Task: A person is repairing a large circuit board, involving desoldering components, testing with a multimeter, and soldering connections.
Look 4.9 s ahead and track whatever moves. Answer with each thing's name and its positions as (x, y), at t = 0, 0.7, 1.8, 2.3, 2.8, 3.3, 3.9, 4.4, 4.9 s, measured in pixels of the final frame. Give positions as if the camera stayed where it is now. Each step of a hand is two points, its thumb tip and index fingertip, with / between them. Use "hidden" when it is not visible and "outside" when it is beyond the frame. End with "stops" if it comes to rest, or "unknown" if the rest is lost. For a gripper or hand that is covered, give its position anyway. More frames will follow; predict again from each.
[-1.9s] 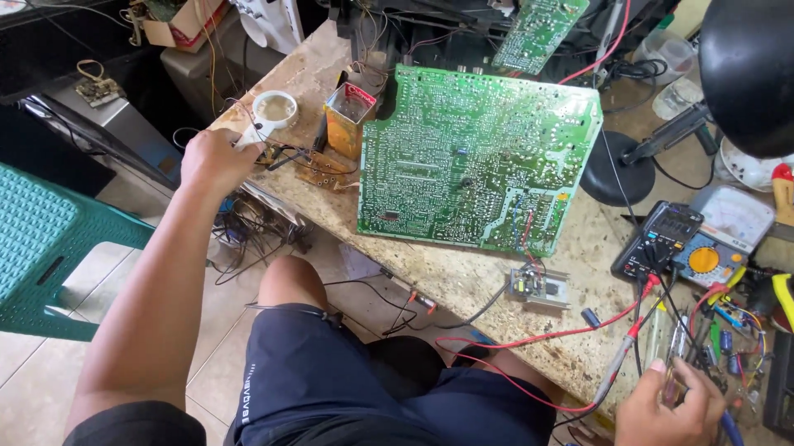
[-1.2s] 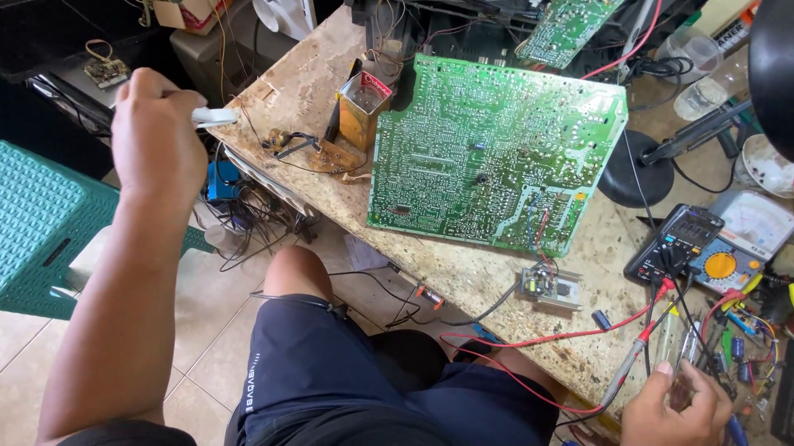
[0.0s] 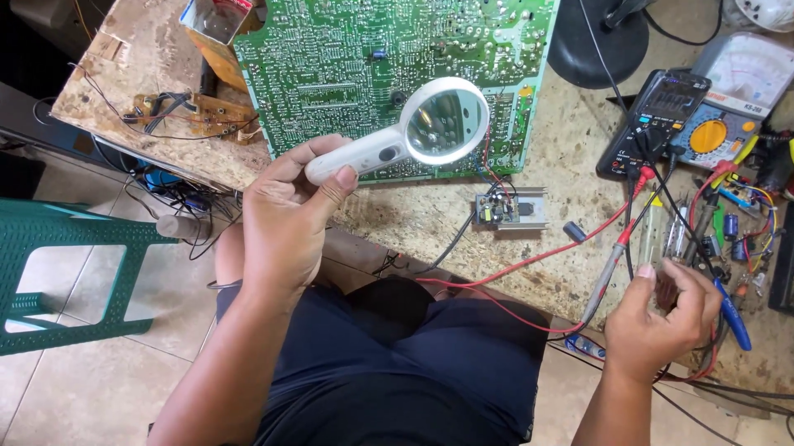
white magnifying glass: (403, 140) (402, 142) (401, 139) (417, 130) (417, 130) (410, 134) (439, 144) (447, 144) (461, 144)
left hand: (353, 170)/(346, 145) (354, 172)/(346, 146) (353, 170)/(346, 144) (367, 162)/(359, 135) (366, 163)/(360, 134) (360, 166)/(352, 138) (388, 173)/(382, 146) (396, 173)/(388, 145) (408, 173)/(402, 144)

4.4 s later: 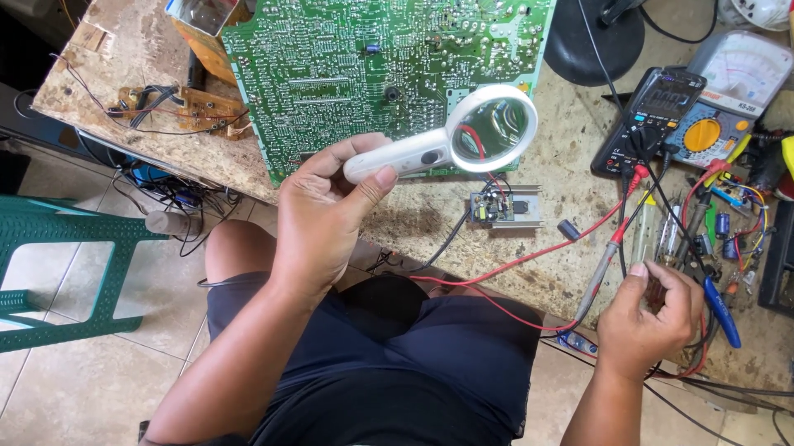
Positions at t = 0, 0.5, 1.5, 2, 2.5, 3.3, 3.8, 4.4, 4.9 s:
white magnifying glass: (444, 142) (458, 143) (106, 3) (117, 3) stops
dark gray soldering iron: hidden hidden hidden hidden hidden outside outside outside (563, 199)
thin reddish-brown wire: (122, 123) (122, 123) (122, 123) (106, 113) outside (358, 241) (292, 196) (300, 186) (294, 168)
left hand: (392, 172)/(384, 144) (404, 173)/(398, 142) (94, 4)/(79, 9) (75, 38)/(44, 32) outside (338, 217)/(350, 242) (415, 195)/(416, 187) (424, 156)/(412, 154) (418, 120)/(413, 116)

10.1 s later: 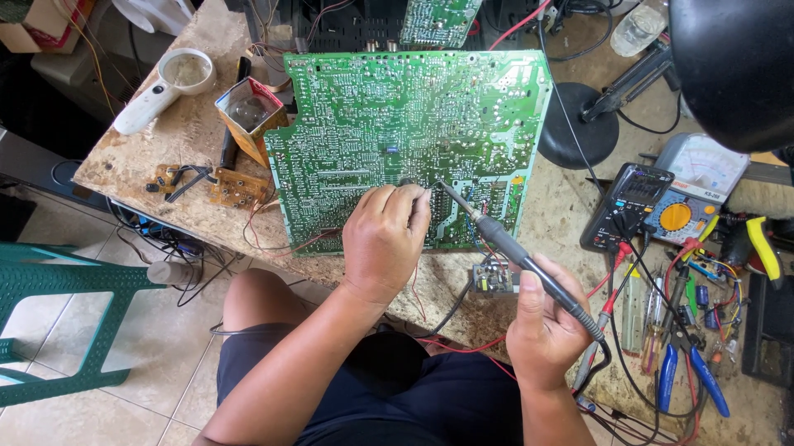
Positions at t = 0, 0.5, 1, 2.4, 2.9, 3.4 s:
thin reddish-brown wire: (319, 235) (320, 235) (320, 236) (326, 214) stops

